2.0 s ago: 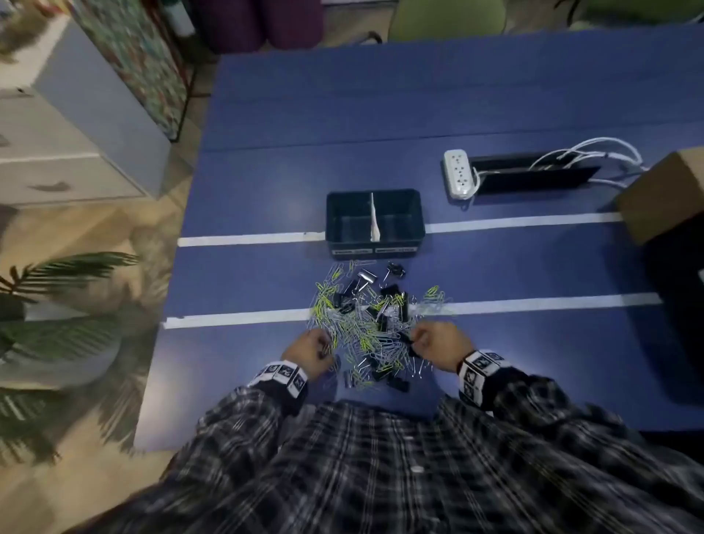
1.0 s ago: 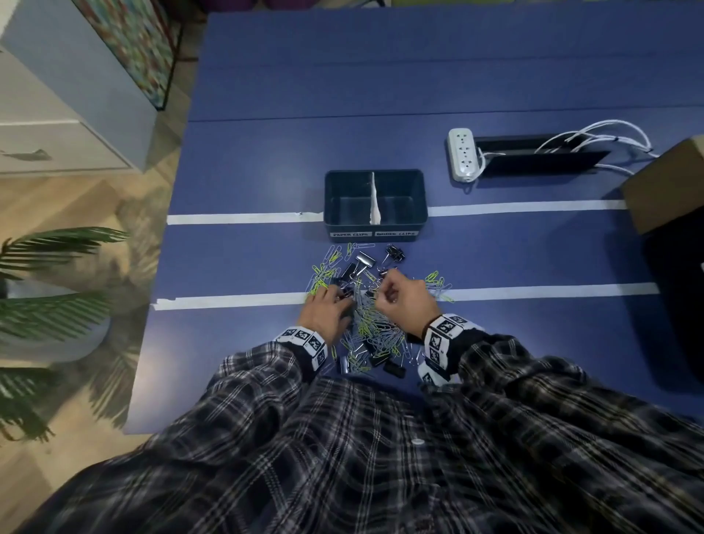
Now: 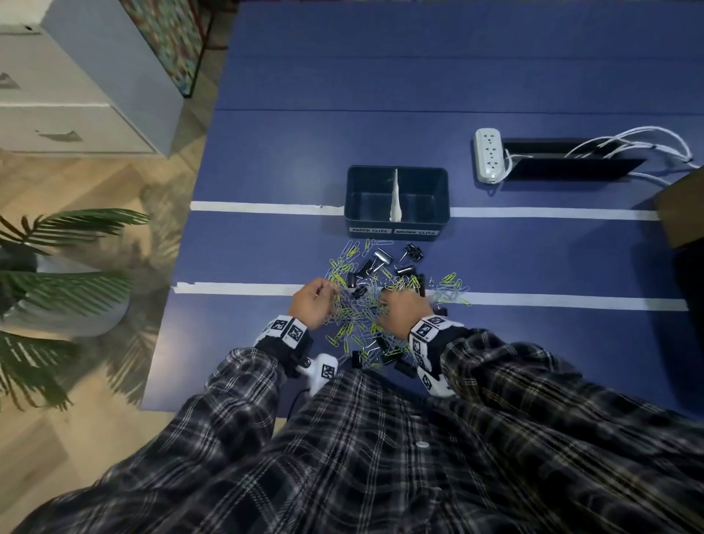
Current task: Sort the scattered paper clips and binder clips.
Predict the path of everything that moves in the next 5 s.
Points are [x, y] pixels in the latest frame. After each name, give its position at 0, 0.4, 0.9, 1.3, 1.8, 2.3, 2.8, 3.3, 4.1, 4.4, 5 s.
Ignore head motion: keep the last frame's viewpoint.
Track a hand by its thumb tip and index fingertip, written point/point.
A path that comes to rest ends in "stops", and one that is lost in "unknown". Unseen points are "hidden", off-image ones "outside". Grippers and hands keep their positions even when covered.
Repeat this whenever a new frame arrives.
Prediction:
bunch of yellow and silver paper clips: hidden hidden [400, 293] [413, 293] [404, 222] [372, 179] [372, 191] [372, 203] stops
left hand: [327, 284]/[336, 294] [327, 281]/[324, 310] [328, 307]/[333, 318] [343, 306]/[329, 307] [354, 299]/[347, 300] [340, 208]/[331, 222] [381, 173]/[374, 176] [361, 235]/[364, 235] [348, 351]/[345, 334] [336, 329]/[341, 322] [326, 293]/[334, 300]
right hand: [378, 316]/[383, 304] [377, 305]/[384, 314] [397, 284]/[397, 293] [410, 287]/[411, 291] [400, 212]/[401, 219] [377, 167]/[376, 172] [424, 212]/[404, 216] [413, 307]/[409, 306] [412, 333]/[393, 321] [396, 335]/[400, 315] [407, 303]/[408, 307]

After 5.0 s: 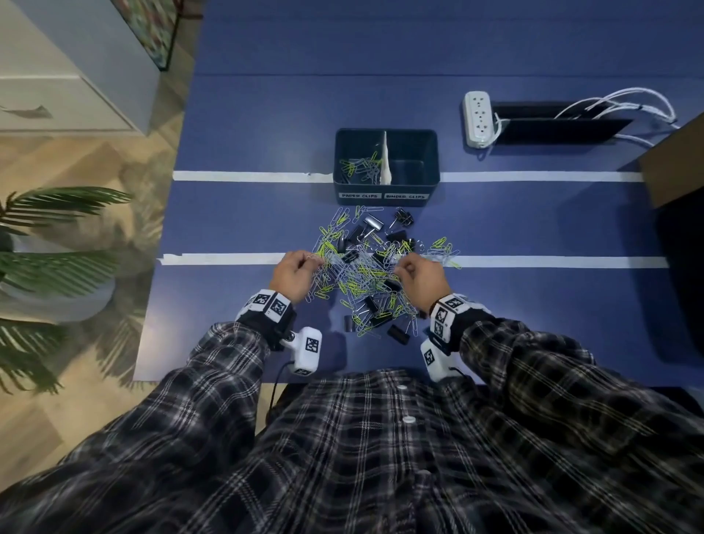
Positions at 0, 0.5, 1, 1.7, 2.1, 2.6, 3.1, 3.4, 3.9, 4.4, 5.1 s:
bunch of silver paper clips: hidden hidden hidden [395, 261] [398, 261] [382, 208] hidden hidden hidden hidden hidden
small bunch of paper clips: hidden hidden hidden hidden hidden [318, 210] [355, 145] hidden hidden hidden hidden
bunch of yellow-green paper clips: [441, 246] [441, 246] [441, 246] [441, 246] [441, 246] hidden hidden hidden [431, 256] [432, 253] [437, 245]
left hand: [317, 257]/[325, 264] [336, 287]/[329, 278] [326, 263]/[323, 266] [349, 271]/[340, 270] [336, 256]/[334, 274] [312, 200]/[319, 210] [352, 121]/[359, 129] [360, 145]/[358, 157] [338, 276]/[324, 250] [331, 271]/[330, 260] [336, 274]/[333, 264]
right hand: [398, 266]/[399, 270] [397, 262]/[402, 272] [359, 282]/[368, 267] [381, 259]/[388, 266] [397, 250]/[397, 272] [383, 194]/[378, 213] [373, 111]/[375, 143] [404, 156]/[394, 173] [437, 275]/[427, 247] [441, 271]/[428, 252] [439, 252]/[438, 237]

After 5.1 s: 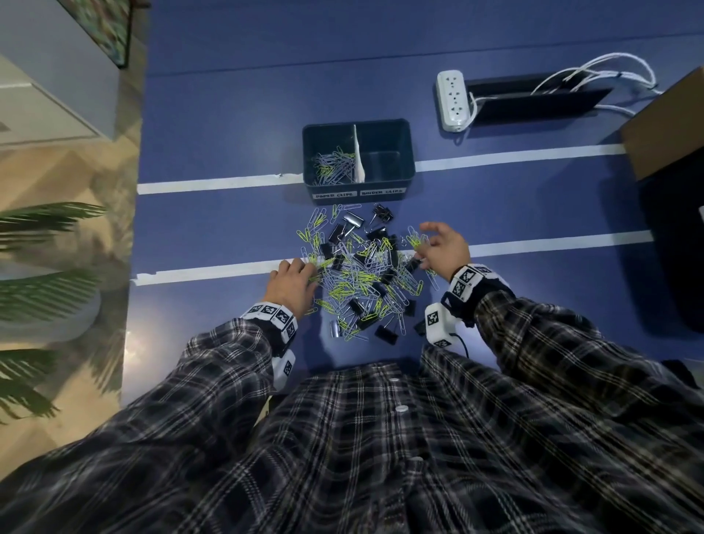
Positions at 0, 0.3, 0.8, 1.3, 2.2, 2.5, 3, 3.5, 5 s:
bunch of yellow-green paper clips: [418, 241] [427, 256] hidden hidden [441, 270] [426, 258] hidden hidden hidden
left hand: [317, 280]/[313, 269] [312, 269]/[311, 268] [311, 265]/[314, 282] [302, 269]/[300, 283] [294, 323]/[279, 318] [296, 314]/[281, 319] [280, 286]/[278, 287] [297, 286]/[288, 281] [318, 174]/[324, 173]
right hand: [421, 248]/[419, 232] [424, 232]/[423, 249] [434, 261]/[441, 279] [422, 277]/[438, 269] [440, 257]/[438, 266] [423, 243]/[420, 253] [388, 233]/[397, 247] [373, 251]/[375, 253] [424, 222]/[418, 226]

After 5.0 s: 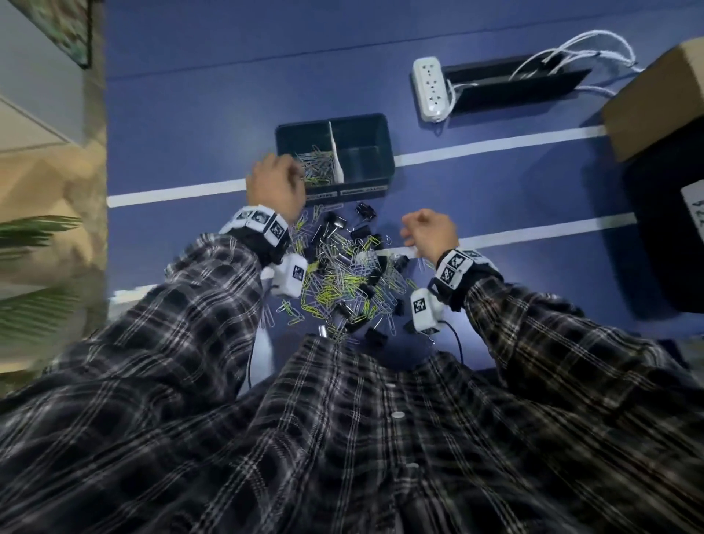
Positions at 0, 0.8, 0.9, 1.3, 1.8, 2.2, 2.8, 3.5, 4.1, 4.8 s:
left hand: [295, 177]/[301, 176] [296, 307]/[297, 285] [289, 307]/[287, 288] [291, 312]/[289, 297] [299, 303]/[282, 290] [304, 296]/[281, 299] [295, 287]/[293, 290] [275, 267]/[279, 292] [303, 314]/[300, 302] [299, 287]/[295, 307]
right hand: [408, 219]/[402, 225] [443, 285]/[432, 269] [446, 293]/[441, 280] [427, 276]/[424, 272] [400, 284]/[406, 263] [421, 273]/[409, 265] [413, 274]/[399, 257] [408, 263]/[412, 265] [411, 269]/[408, 274] [416, 261]/[416, 265]

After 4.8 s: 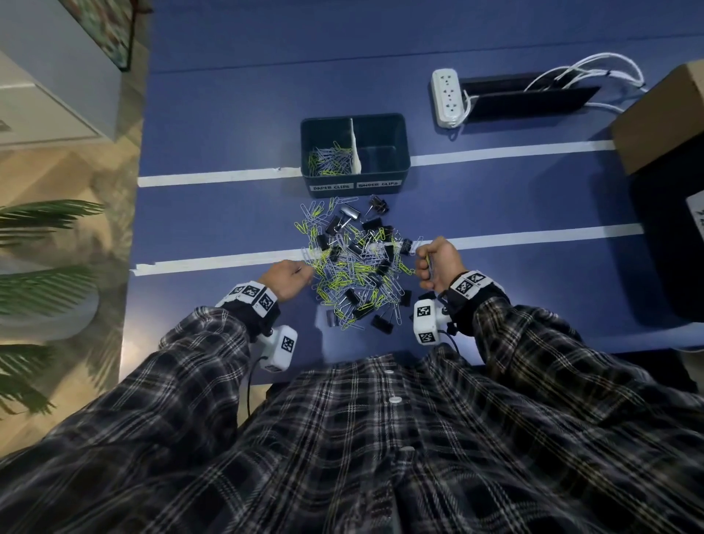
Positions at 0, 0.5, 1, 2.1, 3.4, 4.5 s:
bunch of mixed paper clips: [428, 264] hidden hidden [372, 260] [332, 137] hidden
left hand: [311, 268]/[305, 287] [307, 269]/[317, 285] [333, 263]/[324, 270] [318, 247]/[313, 253] [300, 226]/[298, 230] [318, 241]/[324, 212]
right hand: [424, 252]/[424, 255] [384, 250]/[393, 271] [366, 275]/[363, 271] [366, 263]/[364, 269] [324, 128]/[332, 128] [375, 268]/[356, 245]

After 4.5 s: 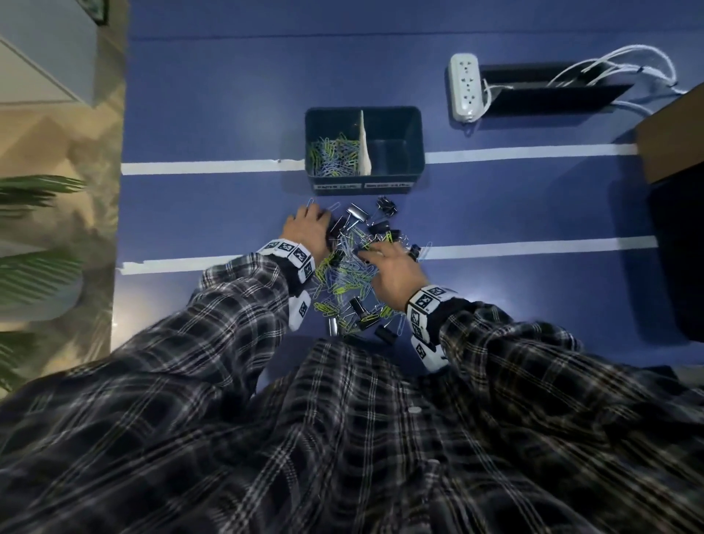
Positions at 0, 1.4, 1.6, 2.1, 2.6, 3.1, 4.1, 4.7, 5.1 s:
few silver paper clips: hidden hidden hidden [397, 259] [405, 266] [387, 264] hidden [365, 227] [375, 104]
few yellow and silver paper clips: hidden hidden hidden hidden hidden hidden [326, 283] [324, 183] [346, 133]
left hand: [322, 245]/[328, 212] [306, 285]/[304, 269] [312, 295]/[299, 273] [313, 282]/[315, 272] [295, 253]/[309, 265] [316, 261]/[313, 272] [331, 279]/[324, 281] [319, 184]/[313, 192] [335, 135]/[335, 148]
right hand: [382, 278]/[363, 251] [362, 290]/[354, 265] [371, 283]/[363, 268] [388, 258]/[384, 258] [402, 248]/[399, 259] [381, 265]/[380, 263] [382, 270]/[380, 269] [371, 226]/[371, 230] [375, 118]/[374, 121]

